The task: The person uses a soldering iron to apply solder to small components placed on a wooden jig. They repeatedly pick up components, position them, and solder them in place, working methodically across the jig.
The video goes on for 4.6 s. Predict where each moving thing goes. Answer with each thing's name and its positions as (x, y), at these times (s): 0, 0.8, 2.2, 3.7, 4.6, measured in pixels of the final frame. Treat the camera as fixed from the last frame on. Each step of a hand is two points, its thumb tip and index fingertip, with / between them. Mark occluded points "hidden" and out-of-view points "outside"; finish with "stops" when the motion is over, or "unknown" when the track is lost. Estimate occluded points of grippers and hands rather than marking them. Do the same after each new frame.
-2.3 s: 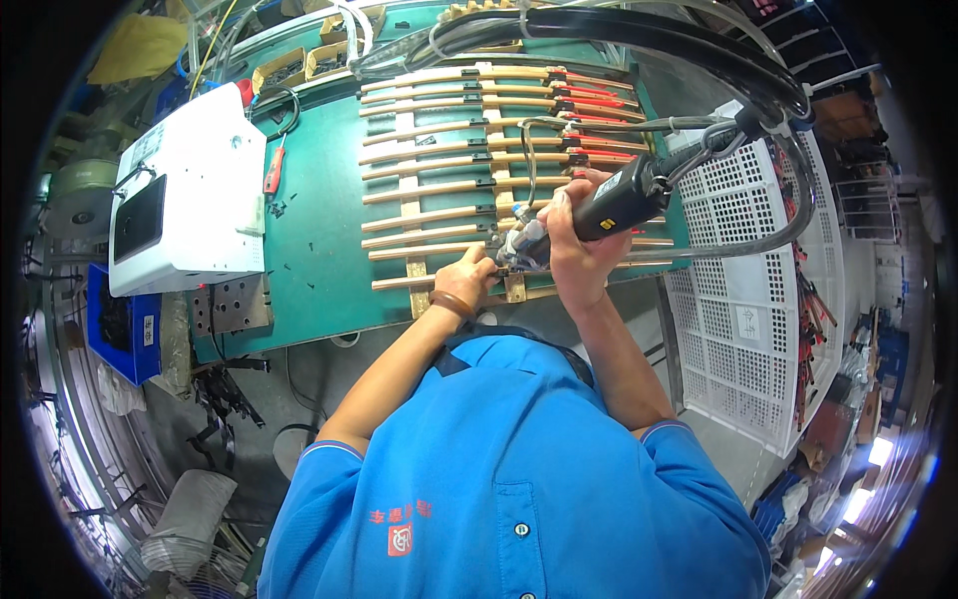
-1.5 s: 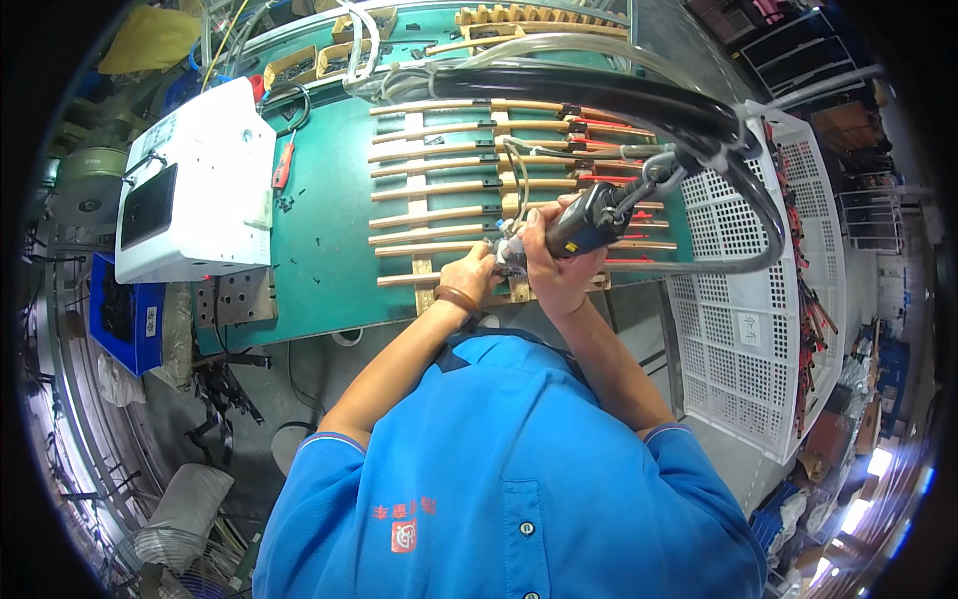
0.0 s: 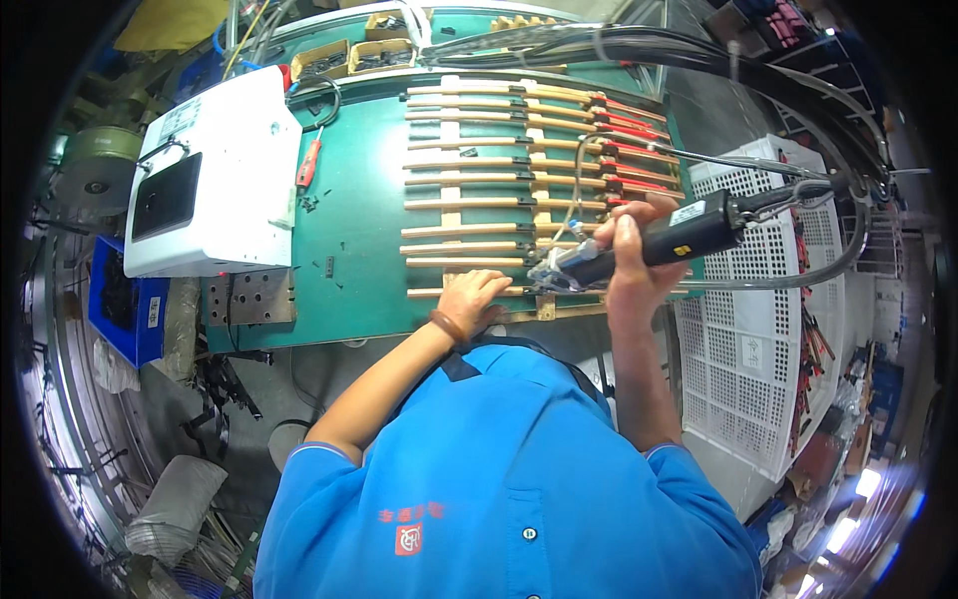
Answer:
black corded electric screwdriver-style tool: (647, 246) (637, 259) (614, 271) (623, 227) (636, 231)
left hand: (498, 309)/(509, 281) (521, 299)/(516, 289) (501, 298)/(499, 287) (522, 273)/(519, 261) (339, 281)/(335, 279)
right hand: (624, 220)/(647, 196) (603, 236)/(633, 218) (572, 254)/(598, 241) (619, 196)/(632, 185) (616, 208)/(633, 190)

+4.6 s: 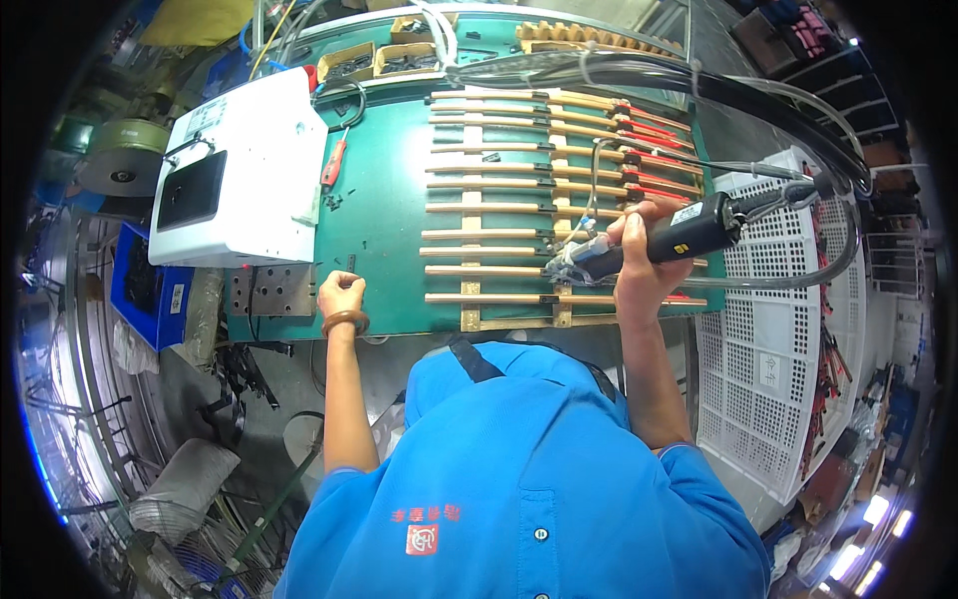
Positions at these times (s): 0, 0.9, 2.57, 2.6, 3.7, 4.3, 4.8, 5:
black corded electric screwdriver-style tool: (651, 243) (663, 253) (650, 240) (650, 239) (639, 244) (685, 199) (672, 204) (660, 208)
left hand: (361, 278)/(357, 276) (536, 284)/(536, 291) (540, 280)/(539, 270) (540, 280)/(538, 270) (528, 279)/(525, 271) (517, 272)/(516, 264) (536, 258)/(536, 248) (535, 260)/(532, 250)
right hand: (632, 218)/(650, 201) (639, 226)/(660, 203) (626, 216)/(654, 200) (625, 216)/(653, 199) (594, 227)/(619, 214) (673, 170)/(707, 135) (649, 180)/(674, 156) (636, 184)/(662, 163)

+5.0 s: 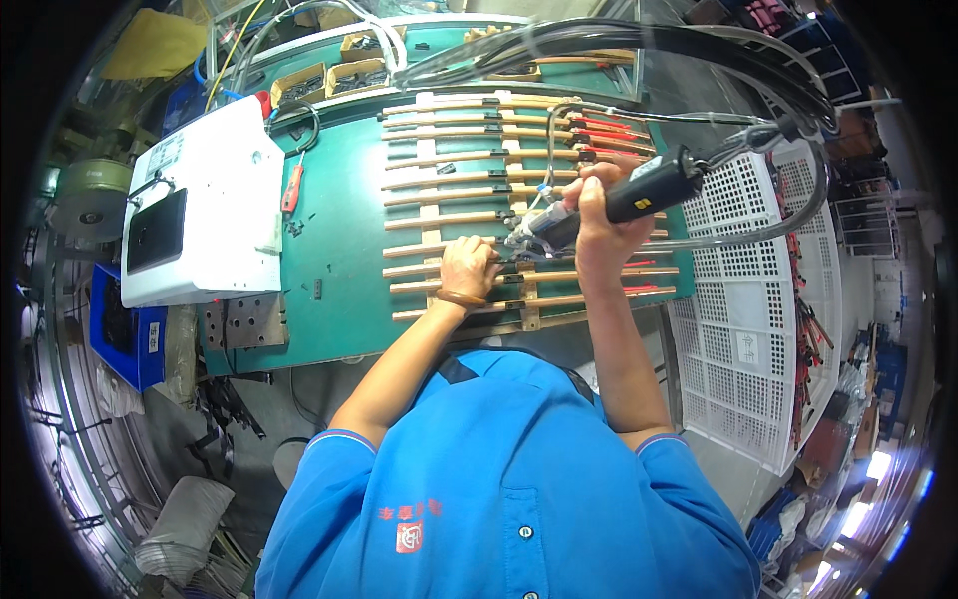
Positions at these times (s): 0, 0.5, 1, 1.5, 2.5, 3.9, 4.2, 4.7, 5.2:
black corded electric screwdriver-style tool: (614, 204) (600, 205) (594, 207) (582, 204) (616, 172) (583, 187) (582, 180) (597, 153) (598, 151)
left hand: (497, 266)/(494, 257) (496, 267)/(492, 258) (497, 268)/(493, 257) (472, 271)/(471, 261) (494, 249)/(494, 236) (491, 250)/(491, 238) (471, 249)/(473, 243) (475, 243)/(474, 234) (496, 228)/(495, 217)
right hand: (587, 182)/(612, 158) (570, 187)/(601, 160) (562, 193)/(594, 164) (542, 194)/(562, 177) (589, 151)/(607, 133) (546, 173)/(569, 155) (538, 169)/(556, 158) (572, 133)/(586, 119) (567, 131)/(594, 113)

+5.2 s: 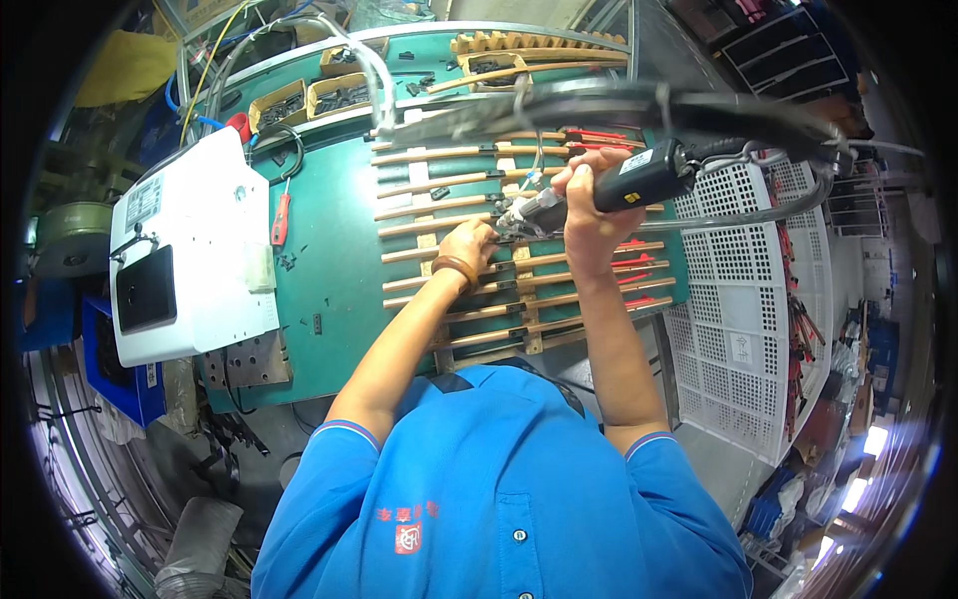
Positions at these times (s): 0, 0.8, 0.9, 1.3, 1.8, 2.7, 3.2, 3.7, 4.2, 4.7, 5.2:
black corded electric screwdriver-style tool: (608, 192) (588, 198) (589, 205) (607, 215) (607, 218) (622, 236) (620, 239) stops
left hand: (494, 248)/(492, 238) (494, 248)/(492, 233) (493, 249)/(492, 233) (320, 309)/(312, 310) (362, 272)/(363, 275) (490, 278)/(496, 269) (480, 286)/(486, 277) (476, 282)/(483, 277) (486, 287)/(490, 279) (489, 301)/(495, 293) (488, 293)/(495, 283)
right hand: (575, 170)/(604, 151) (563, 179)/(585, 163) (566, 182)/(579, 171) (590, 189)/(597, 180) (582, 196)/(605, 177) (607, 209)/(628, 179) (603, 213)/(625, 180) (601, 214)/(626, 184) (600, 220)/(625, 188) (604, 222)/(621, 195) (598, 218)/(614, 197)

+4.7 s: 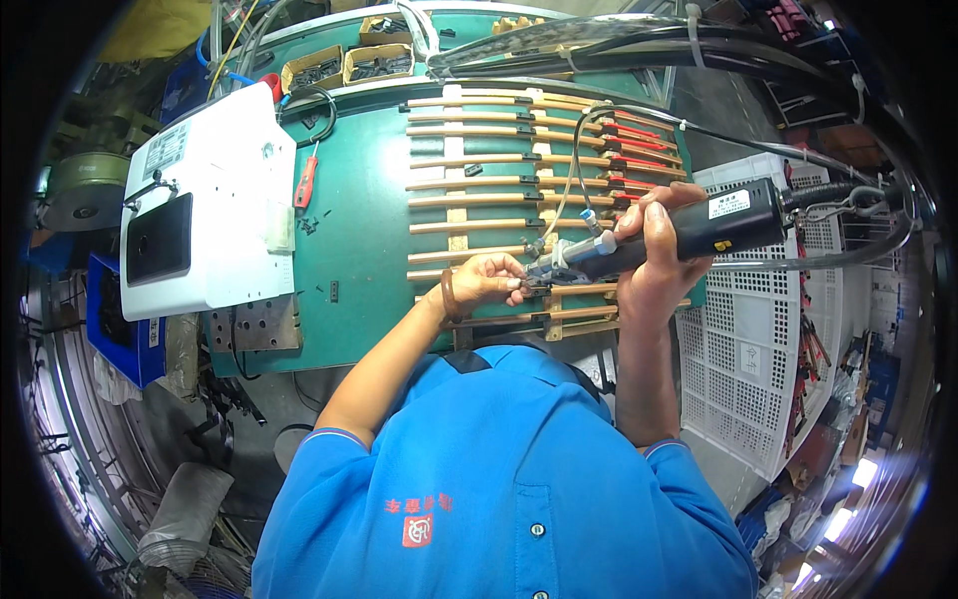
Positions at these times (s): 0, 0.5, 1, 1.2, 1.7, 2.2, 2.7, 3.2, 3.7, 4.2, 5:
black corded electric screwdriver-style tool: (666, 237) (663, 237) (669, 238) (669, 237) (665, 238) (677, 232) (647, 190) (639, 198) (630, 204) (626, 196) (609, 180)
left hand: (516, 283)/(522, 275) (514, 274)/(522, 265) (513, 276)/(524, 270) (518, 272)/(528, 266) (524, 281)/(535, 278) (495, 283)/(510, 269) (529, 234)/(524, 220) (529, 228)/(523, 223) (526, 228)/(521, 221) (517, 226)/(506, 226) (518, 225)/(505, 226)
right hand: (651, 210)/(670, 186) (644, 206)/(662, 187) (654, 207)/(666, 193) (651, 208)/(667, 190) (651, 211)/(662, 197) (664, 202)/(673, 193) (627, 167)/(647, 153) (615, 173)/(620, 166) (596, 180)/(612, 178) (592, 175)/(606, 171) (573, 161)/(583, 158)

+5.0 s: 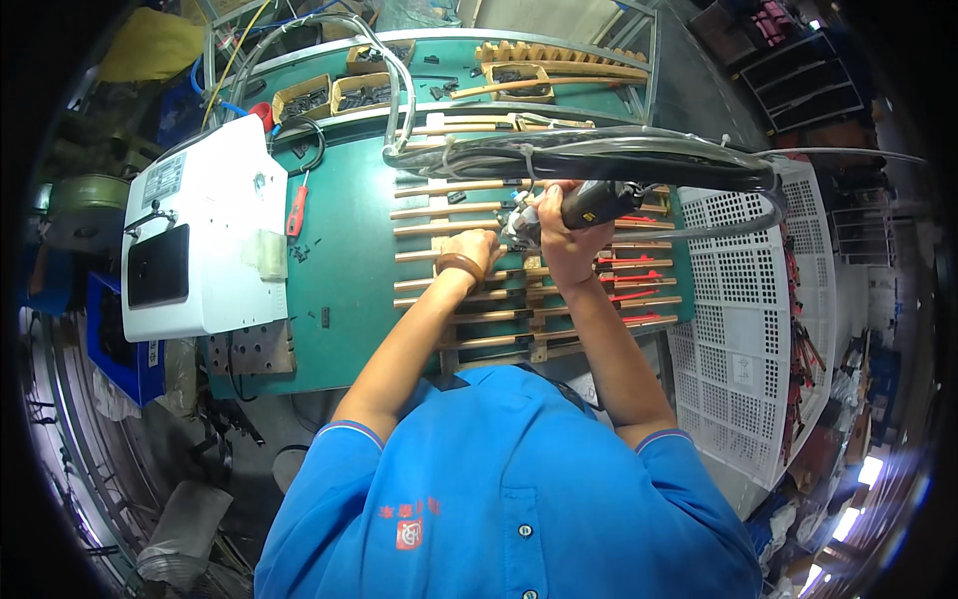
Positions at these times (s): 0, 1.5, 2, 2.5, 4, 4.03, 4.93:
black corded electric screwdriver-style tool: (581, 207) (655, 193) (657, 206) (659, 195) (647, 219) (647, 218) (608, 191)
left hand: (502, 251)/(489, 251) (492, 220)/(488, 207) (494, 256)/(496, 257) (495, 261)/(499, 252) (510, 267)/(514, 257) (510, 267)/(514, 257) (505, 237)/(503, 225)
right hand: (545, 190)/(555, 186) (641, 156)/(666, 134) (642, 176)/(656, 155) (646, 169)/(656, 143) (637, 196)/(633, 178) (637, 195)/(633, 177) (597, 166)/(618, 148)

